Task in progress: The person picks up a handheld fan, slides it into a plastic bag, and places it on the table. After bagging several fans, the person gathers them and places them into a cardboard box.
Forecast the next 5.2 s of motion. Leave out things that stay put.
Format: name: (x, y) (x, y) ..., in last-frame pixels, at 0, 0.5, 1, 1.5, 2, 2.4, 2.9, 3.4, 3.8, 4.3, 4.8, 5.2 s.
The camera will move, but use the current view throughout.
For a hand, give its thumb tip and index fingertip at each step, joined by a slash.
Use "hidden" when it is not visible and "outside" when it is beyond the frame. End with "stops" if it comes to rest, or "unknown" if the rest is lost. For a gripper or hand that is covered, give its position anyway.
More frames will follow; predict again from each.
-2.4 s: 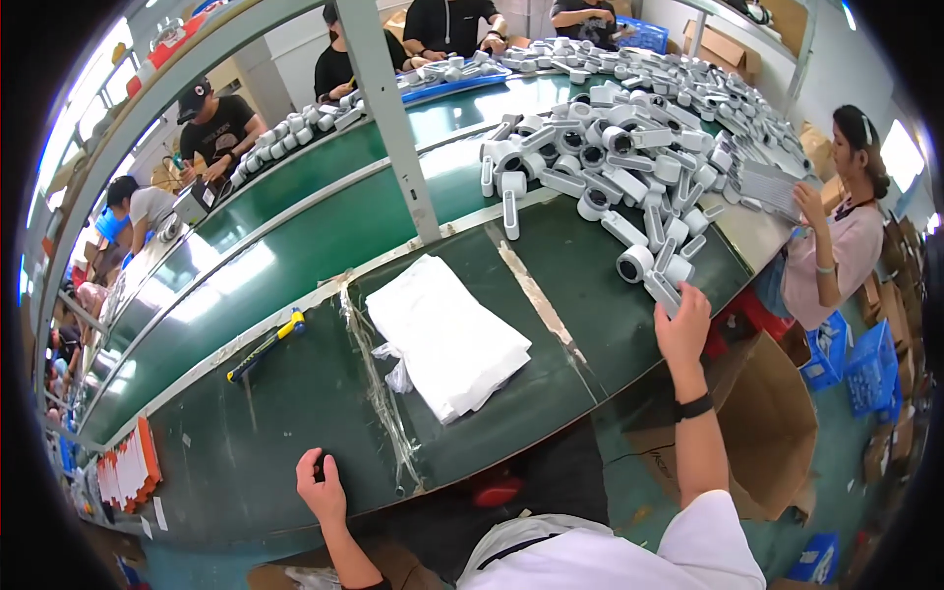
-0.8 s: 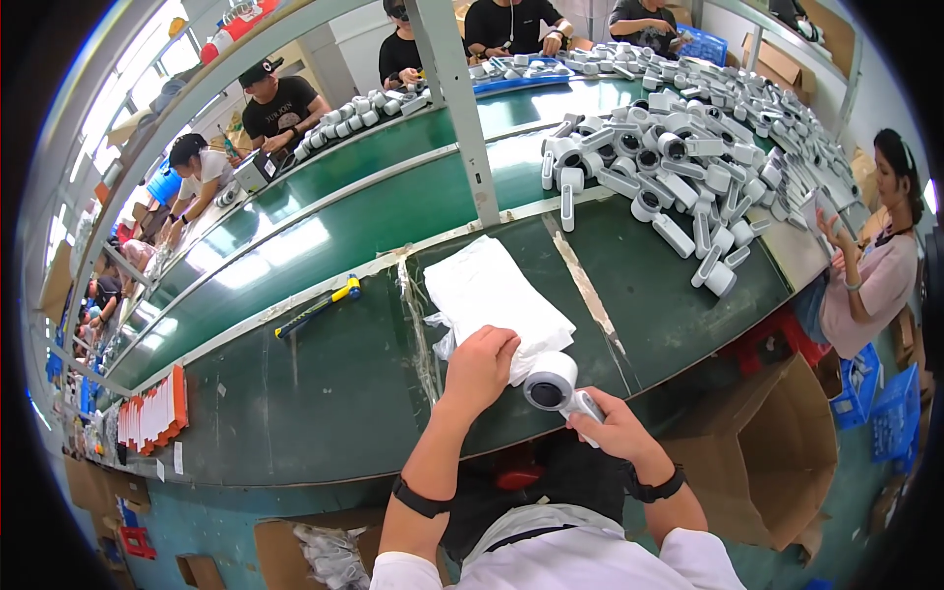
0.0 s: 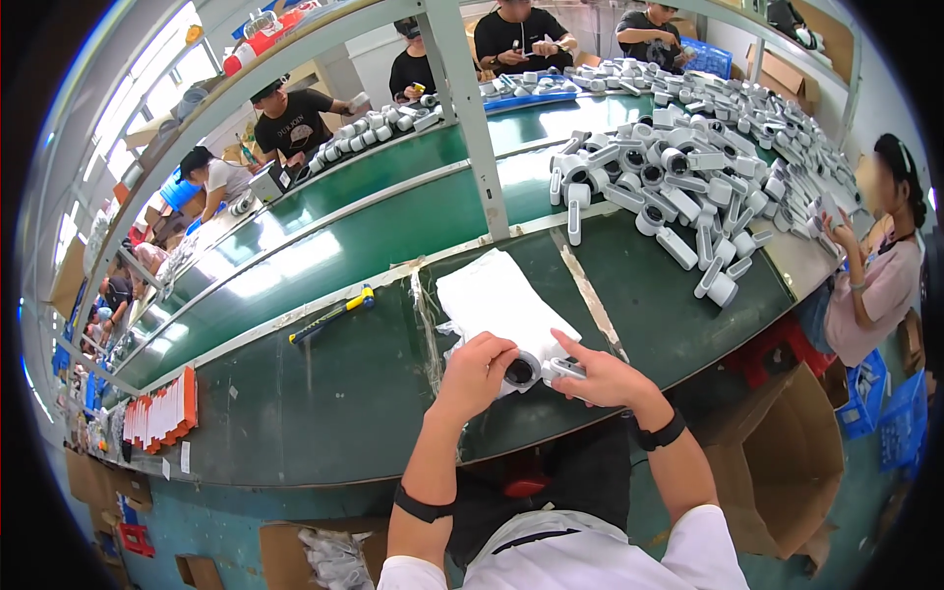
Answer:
white handheld fan: (546, 372) (551, 364) (541, 357) (539, 357) (486, 382) (458, 376) (459, 365) (453, 354) (465, 355) (445, 350) (435, 373) (421, 397)
clear plastic bag: (516, 354) (520, 356) (529, 350) (539, 357) (485, 379) (460, 364) (455, 354) (453, 351) (462, 346) (441, 349) (431, 370) (417, 394)
left hand: (514, 355)/(512, 349) (519, 359)/(512, 351) (548, 392)/(547, 386) (542, 413)/(533, 400) (473, 380)/(503, 363) (444, 376)/(460, 358) (479, 394)/(440, 363) (471, 393)/(431, 372) (480, 388)/(437, 369) (431, 381)/(433, 368) (407, 389)/(418, 379) (379, 397)/(384, 394)
right hand: (557, 386)/(557, 336) (560, 381)/(558, 348) (554, 379)/(566, 337) (550, 368)/(545, 346) (513, 374)/(508, 374) (514, 392)/(517, 382) (496, 383)/(494, 367) (479, 401)/(479, 386) (477, 383)/(470, 368) (469, 403)/(477, 365) (457, 391)/(454, 379) (442, 392)/(442, 382)

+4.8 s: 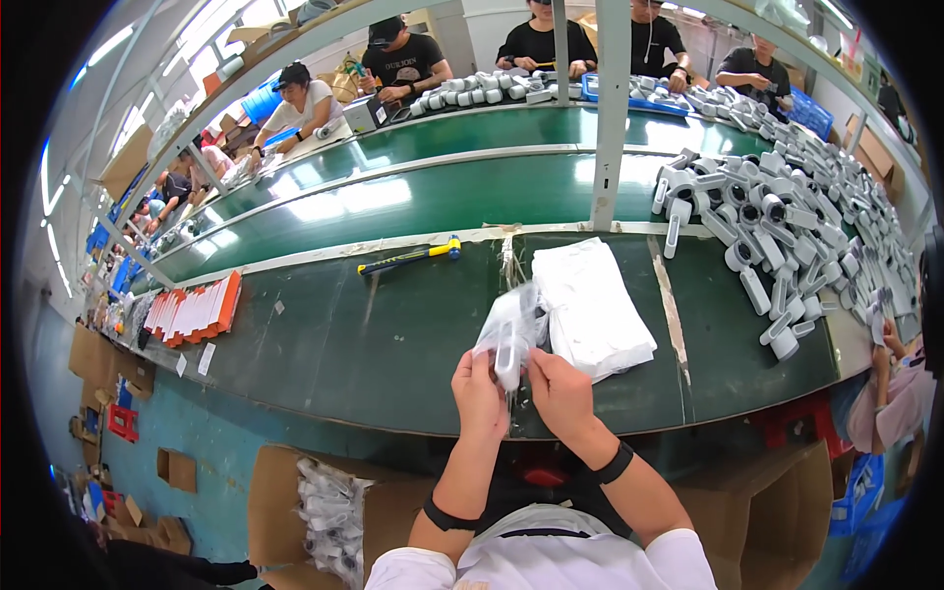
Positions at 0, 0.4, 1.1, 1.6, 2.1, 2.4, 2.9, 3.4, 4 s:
white handheld fan: (510, 339) (489, 360) (499, 364) (482, 357) (468, 358) (464, 350) (384, 323) (385, 325) (374, 333)
clear plastic bag: (507, 335) (486, 356) (497, 366) (484, 358) (483, 361) (480, 355) (383, 325) (385, 325) (376, 335)
left hand: (478, 348)/(491, 341) (448, 348)/(452, 346) (476, 355)/(509, 344) (489, 354)/(488, 343) (474, 361)/(472, 346) (478, 363)/(468, 346) (391, 358)/(372, 344) (400, 356)/(372, 337) (444, 379)/(437, 371)
right hand: (530, 363)/(531, 351) (515, 360)/(517, 350) (529, 387)/(529, 375) (521, 376)/(531, 359) (541, 375)/(543, 365) (545, 381)/(548, 370) (547, 413)/(549, 408) (546, 415)/(549, 412) (766, 368)/(773, 362)

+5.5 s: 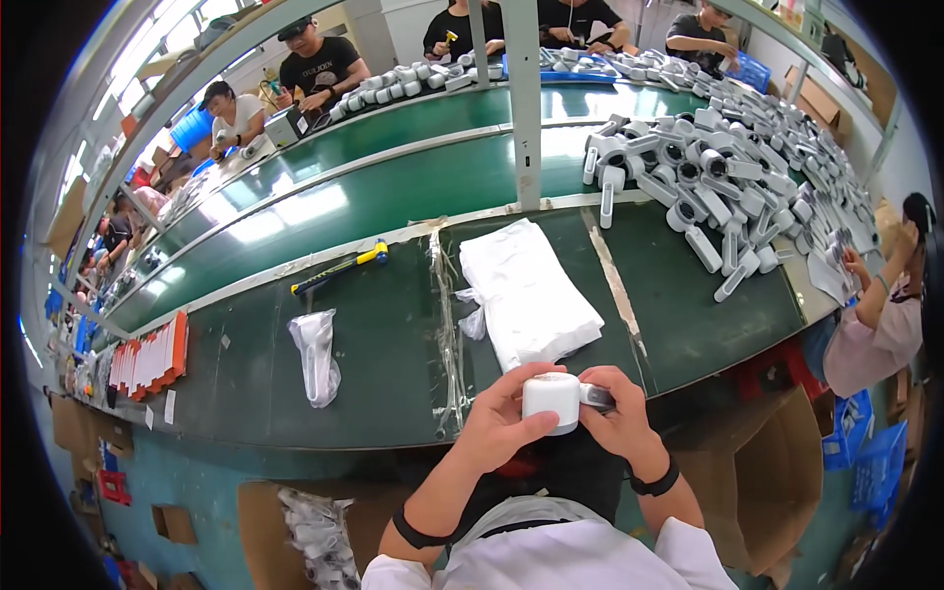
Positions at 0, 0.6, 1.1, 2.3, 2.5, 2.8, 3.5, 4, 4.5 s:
white handheld fan: (563, 400) (562, 404) (559, 408) (530, 419) (540, 417) (525, 422) (514, 421) (553, 405) (625, 377)
left hand: (554, 423)/(551, 361) (538, 400)/(552, 365) (540, 440)/(550, 372) (552, 444)/(540, 393) (558, 438)/(545, 389) (548, 444)/(536, 395) (532, 456)/(513, 385) (510, 380)/(512, 334) (549, 352)/(544, 343)
right hand: (575, 406)/(587, 380) (571, 409)/(584, 385) (570, 405)/(581, 382) (550, 423)/(538, 378) (535, 424)/(538, 380) (547, 430)/(537, 390) (552, 434)/(547, 374) (561, 450)/(548, 422) (599, 403)/(607, 380)

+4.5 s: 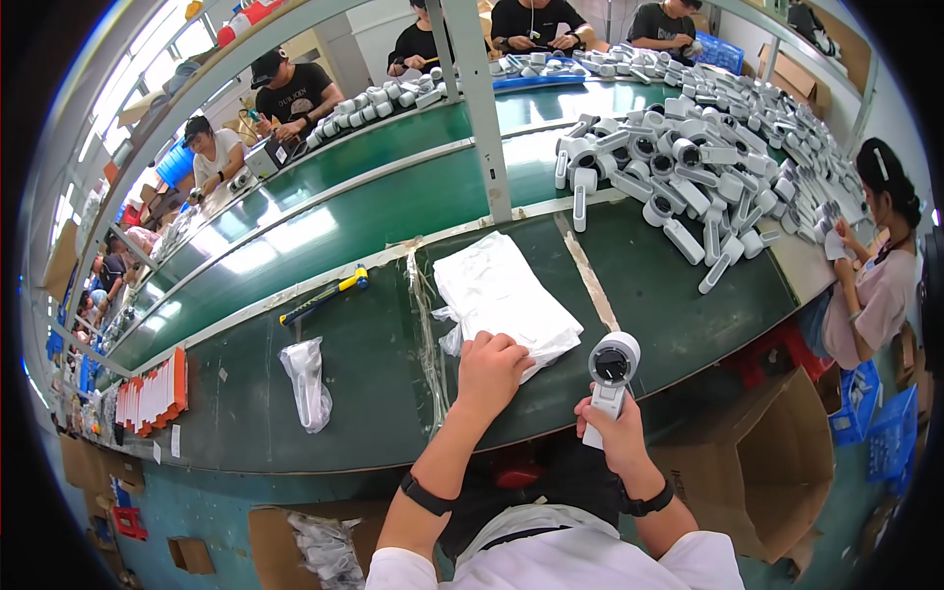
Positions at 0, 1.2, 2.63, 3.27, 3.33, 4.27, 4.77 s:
white handheld fan: (609, 381) (579, 381) (587, 436) (575, 389) (575, 390) (557, 379) (576, 392)
clear plastic bag: hidden (509, 341) (543, 365) (547, 362) (549, 361) (538, 353) (541, 347)
left hand: (530, 363)/(523, 355) (503, 352)/(499, 339) (544, 358)/(544, 358) (568, 381)/(568, 373) (572, 382)/(573, 374) (532, 359)/(529, 343) (536, 337)/(545, 333)
right hand: (584, 410)/(590, 386) (560, 407)/(565, 393) (591, 460)/(597, 408) (579, 416)/(588, 372) (579, 417)/(590, 372) (567, 404)/(570, 358) (585, 416)/(590, 348)

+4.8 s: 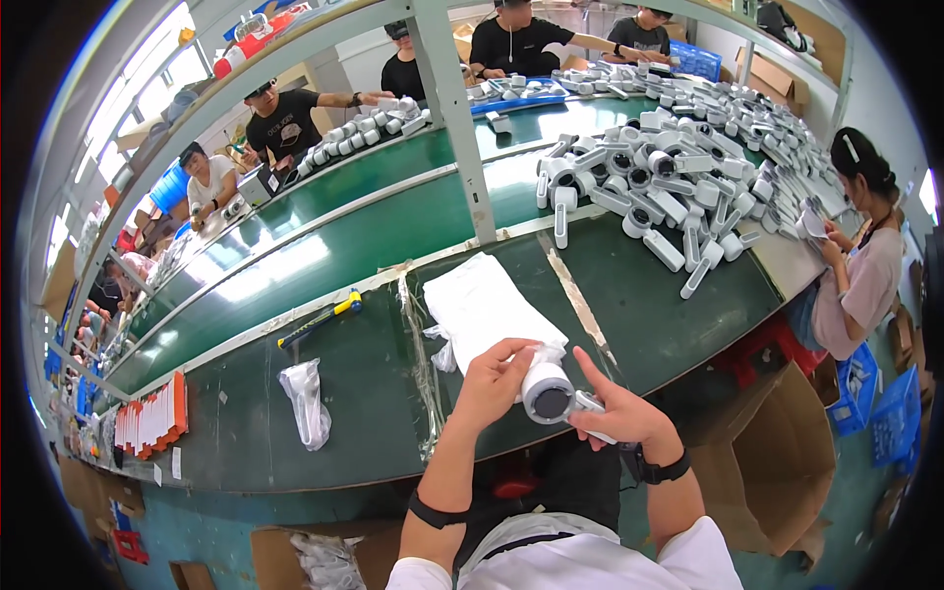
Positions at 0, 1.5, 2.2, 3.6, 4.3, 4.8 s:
white handheld fan: (565, 400) (576, 332) (610, 406) (565, 379) (554, 385) (540, 386)
clear plastic bag: (528, 358) (524, 367) (552, 370) (545, 364) (550, 378) (545, 382)
left hand: (524, 349)/(532, 345) (516, 358)/(521, 352) (550, 371)/(539, 367) (558, 402)/(559, 399) (575, 427)/(574, 414) (551, 429)/(556, 419)
right hand: (574, 422)/(576, 357) (559, 355)/(571, 340) (611, 423)/(621, 379) (570, 396)/(581, 368) (556, 397)/(568, 357) (548, 400)/(553, 366)

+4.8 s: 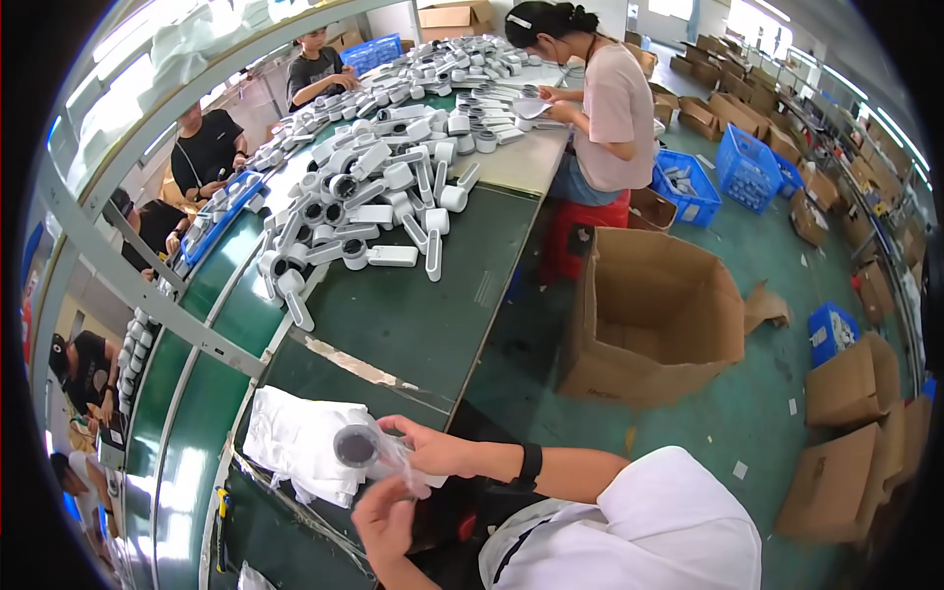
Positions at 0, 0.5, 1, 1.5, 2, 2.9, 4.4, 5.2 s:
white handheld fan: (378, 456) (385, 463) (350, 474) (340, 500) (341, 480) (325, 481) (316, 507) (314, 505)
clear plastic bag: (372, 454) (377, 456) (348, 470) (328, 492) (334, 468) (319, 483) (315, 504) (314, 506)
left hand: (404, 488)/(402, 477) (375, 465)/(391, 457) (340, 473)/(344, 460) (339, 501)/(331, 486) (368, 492)/(335, 489) (345, 498)/(329, 497) (329, 519)/(319, 505) (343, 513)/(339, 493)
right hand: (391, 463)/(376, 431) (396, 454)/(398, 466) (407, 446)/(395, 434) (370, 469)/(367, 465) (361, 496)/(345, 476) (375, 520)/(362, 502) (385, 519)/(371, 503) (371, 521)/(349, 498)

